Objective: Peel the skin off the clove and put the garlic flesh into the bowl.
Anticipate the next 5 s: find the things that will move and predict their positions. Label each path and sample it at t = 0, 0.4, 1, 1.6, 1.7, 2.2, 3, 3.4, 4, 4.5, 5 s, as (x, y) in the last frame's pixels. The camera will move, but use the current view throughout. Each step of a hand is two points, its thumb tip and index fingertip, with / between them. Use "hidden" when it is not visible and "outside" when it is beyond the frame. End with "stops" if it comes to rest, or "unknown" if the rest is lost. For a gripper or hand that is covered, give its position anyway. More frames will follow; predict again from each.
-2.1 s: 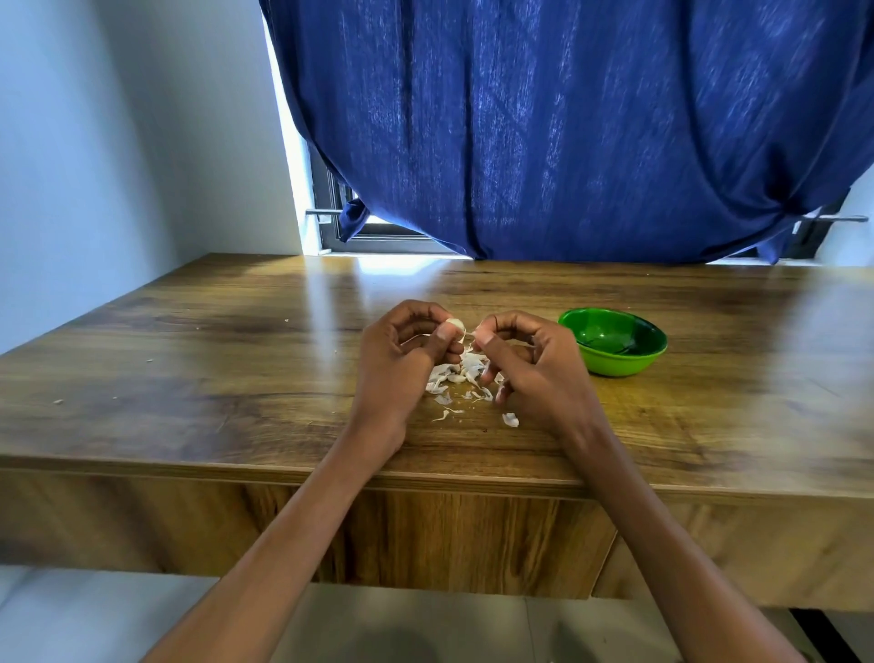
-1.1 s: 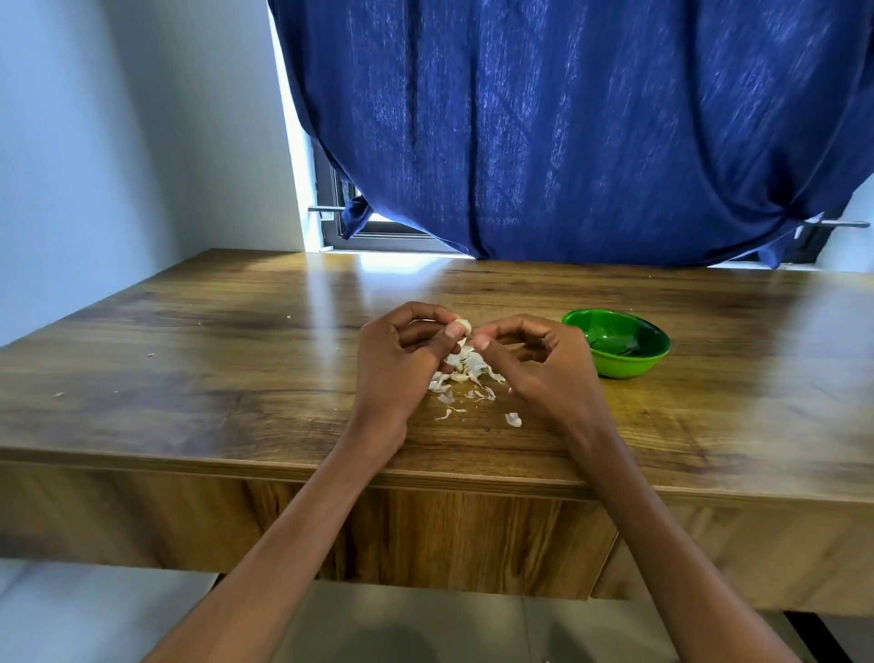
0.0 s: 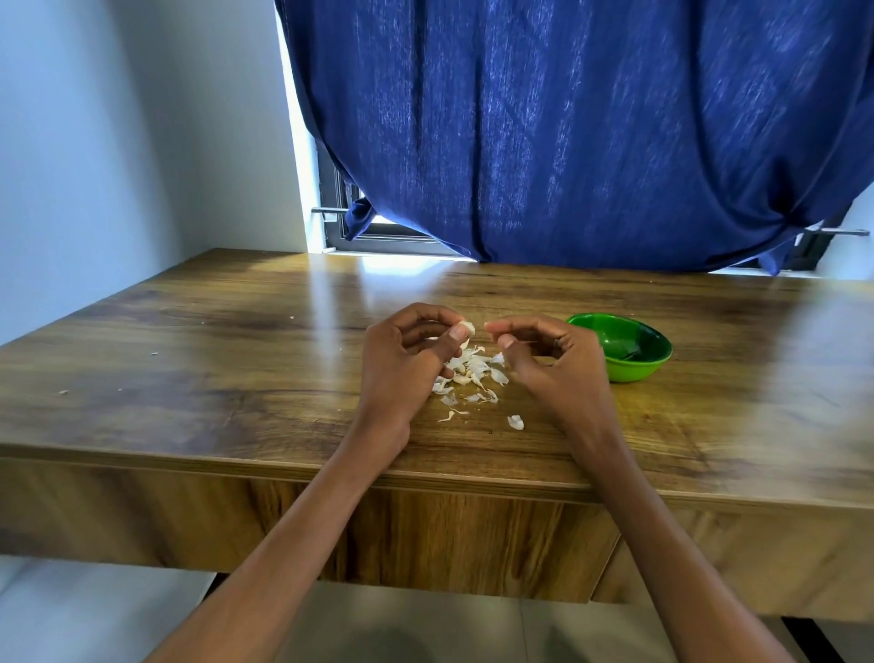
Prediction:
plump garlic clove: (466, 328) (474, 334) (479, 336) (474, 332) (475, 332) (474, 338) (475, 345) (474, 343) (479, 334) (477, 340) (473, 352)
left hand: (462, 331)/(460, 322) (472, 334)/(468, 331) (474, 335)/(479, 309) (482, 335)/(445, 311) (483, 338)/(448, 310) (482, 343)/(445, 320) (483, 354)/(449, 329) (481, 352)/(448, 331) (484, 342)/(457, 297) (478, 345)/(459, 306) (473, 359)/(463, 333)
right hand: (503, 341)/(490, 324) (478, 344)/(479, 329) (491, 338)/(479, 332) (479, 344)/(480, 336) (481, 345)/(479, 337) (478, 351)/(478, 341) (474, 356)/(472, 339) (476, 355)/(475, 338) (479, 343)/(479, 334) (475, 350)/(474, 335) (471, 359)/(470, 343)

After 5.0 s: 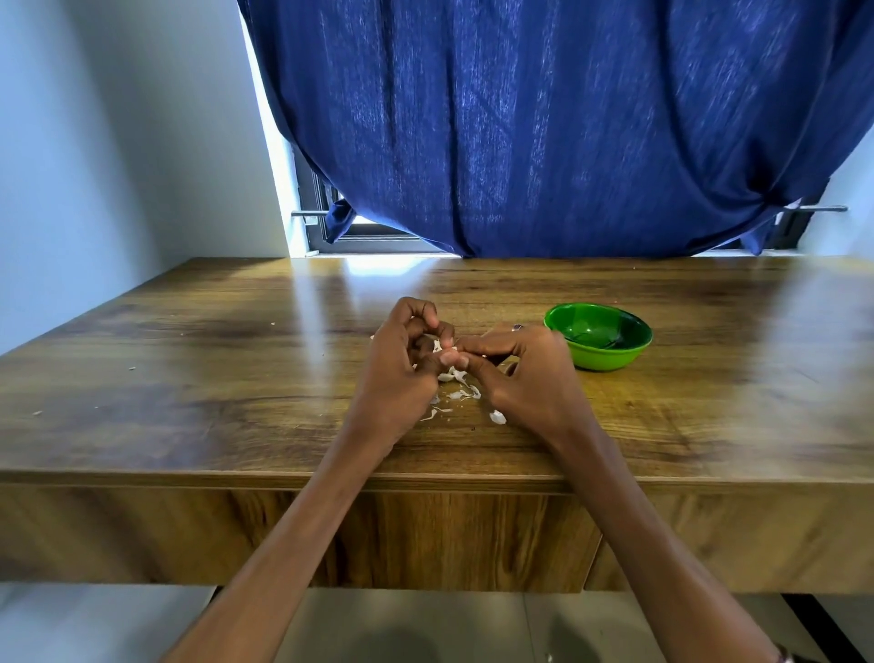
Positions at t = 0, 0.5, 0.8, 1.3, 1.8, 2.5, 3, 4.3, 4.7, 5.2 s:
plump garlic clove: (452, 349) (454, 338) (453, 336) (456, 331) (456, 335) (458, 335) (463, 331) (464, 341) (461, 335) (463, 330)
left hand: (453, 356)/(440, 330) (455, 341)/(430, 310) (452, 336)/(431, 313) (451, 335)/(426, 306) (450, 339)/(428, 316) (440, 334)/(431, 318) (457, 333)/(439, 301) (454, 357)/(447, 324) (437, 347)/(440, 318) (450, 324)/(451, 299)
right hand: (451, 356)/(449, 340) (455, 347)/(451, 330) (454, 347)/(450, 331) (460, 342)/(456, 328) (463, 337)/(459, 325) (464, 332)/(465, 324) (470, 331)/(466, 320) (465, 345)/(470, 343) (464, 337)/(464, 330) (474, 330)/(470, 319)

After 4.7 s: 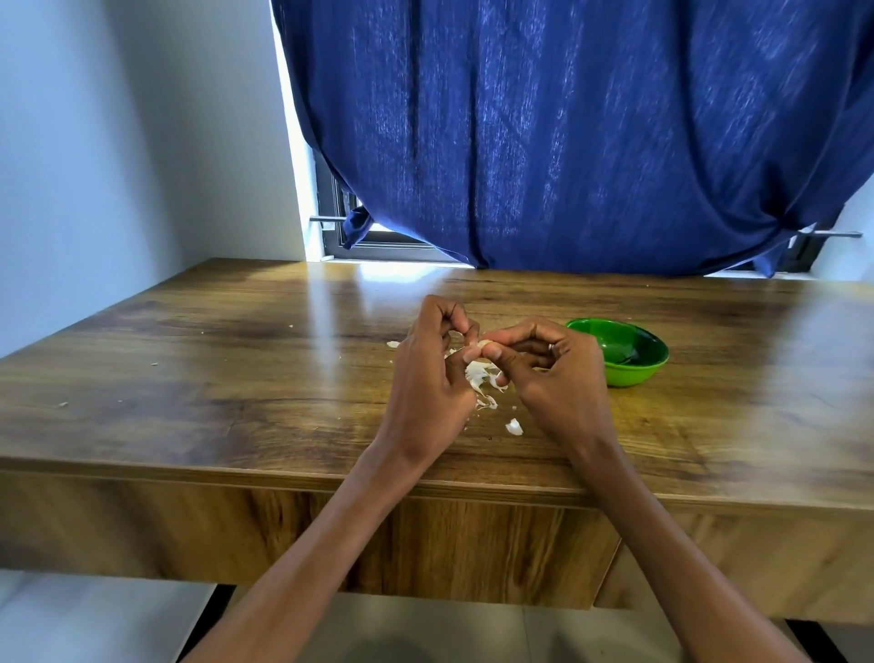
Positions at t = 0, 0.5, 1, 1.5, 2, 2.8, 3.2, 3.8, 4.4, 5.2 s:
plump garlic clove: (482, 346) (484, 341) (483, 339) (485, 341) (497, 332) (507, 327) (509, 327) (618, 332) hidden hidden
left hand: (457, 356)/(463, 328) (471, 334)/(473, 310) (485, 338)/(457, 312) (480, 336)/(461, 318) (473, 342)/(460, 309) (446, 342)/(445, 311) (462, 354)/(463, 318) (443, 316)/(461, 315) (413, 302)/(451, 317) (467, 327)/(461, 361)
right hand: (485, 348)/(485, 341) (495, 341)/(491, 330) (488, 343)/(489, 333) (494, 338)/(493, 331) (507, 332)/(503, 321) (518, 327)/(517, 318) (518, 325)/(518, 317) (623, 320)/(619, 317) (572, 300)/(548, 290) (481, 361)/(479, 357)

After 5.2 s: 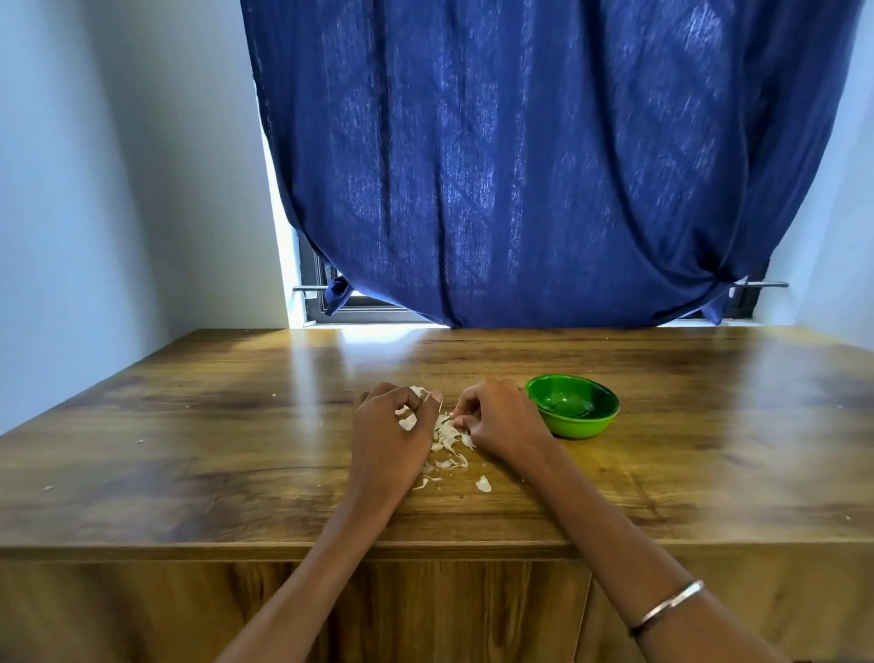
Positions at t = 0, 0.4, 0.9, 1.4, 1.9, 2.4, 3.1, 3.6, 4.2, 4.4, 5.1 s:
slim garlic clove: (455, 422) (454, 396) (443, 395) (443, 390) (443, 390) (443, 389) (440, 381) (446, 381) (444, 391) stops
left hand: (436, 391)/(431, 424) (430, 379)/(440, 376) (439, 395)/(432, 369) (426, 384)/(414, 355) (448, 386)/(431, 345) (451, 386)/(414, 345) (431, 385)/(413, 354) (432, 376)/(415, 339) (436, 386)/(432, 358) (443, 388)/(435, 365) (436, 398)/(429, 385)
right hand: (453, 420)/(451, 417) (460, 404)/(460, 397) (447, 397)/(447, 393) (451, 392)/(444, 385) (452, 387)/(442, 383) (444, 390)/(439, 384) (443, 386)/(441, 384) (451, 382)/(442, 378) (441, 393)/(441, 390) (436, 396)/(440, 395) (442, 401)/(447, 407)

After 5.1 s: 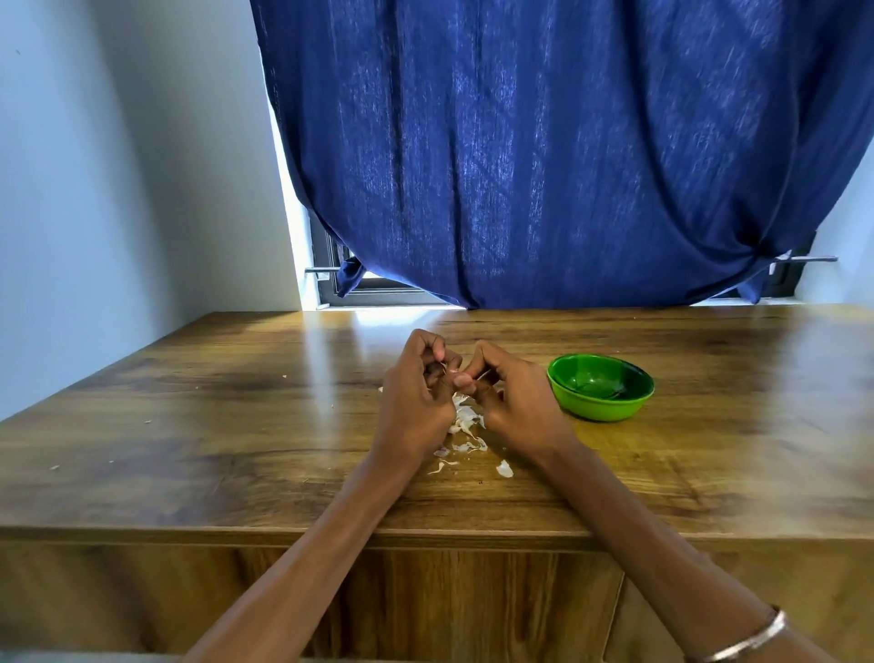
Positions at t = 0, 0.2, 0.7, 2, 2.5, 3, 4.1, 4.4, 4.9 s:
left hand: (452, 377)/(445, 362) (448, 376)/(445, 360) (449, 365)/(448, 339) (455, 364)/(438, 333) (455, 359)/(426, 326) (454, 359)/(428, 323) (460, 366)/(453, 336) (460, 368)/(452, 336) (462, 375)/(458, 346)
right hand: (459, 381)/(464, 387) (464, 381)/(468, 386) (464, 370)/(471, 376) (452, 363)/(470, 365) (457, 361)/(458, 351) (461, 360)/(464, 356) (459, 372)/(459, 361) (456, 375)/(458, 364) (455, 383)/(462, 376)

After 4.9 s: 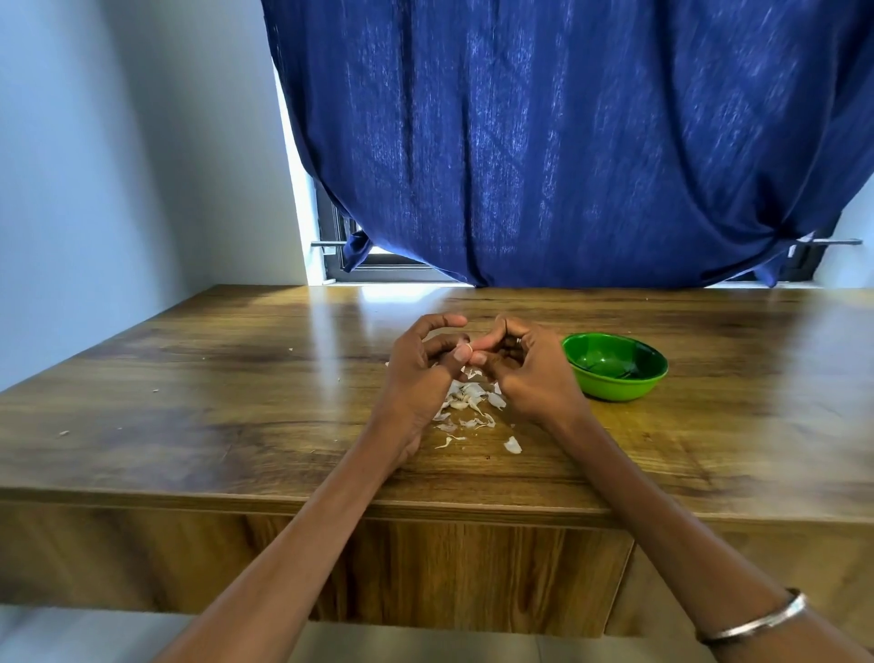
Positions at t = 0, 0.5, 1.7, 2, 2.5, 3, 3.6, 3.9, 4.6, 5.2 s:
slim garlic clove: (470, 350) (466, 352) (470, 340) (470, 338) (466, 344) (470, 330) (469, 337) stops
left hand: (471, 350)/(468, 321) (467, 353)/(459, 341) (466, 338)/(461, 317) (469, 339)/(460, 320) (459, 346)/(459, 340) (460, 336)/(452, 318) (467, 342)/(454, 316) (471, 347)/(461, 329) (467, 342)/(458, 318) (464, 346)/(452, 315)
right hand: (464, 358)/(472, 350) (463, 359)/(469, 353) (469, 347)/(471, 334) (467, 347)/(475, 344) (458, 350)/(472, 351) (467, 339)/(474, 321) (468, 342)/(464, 333) stops

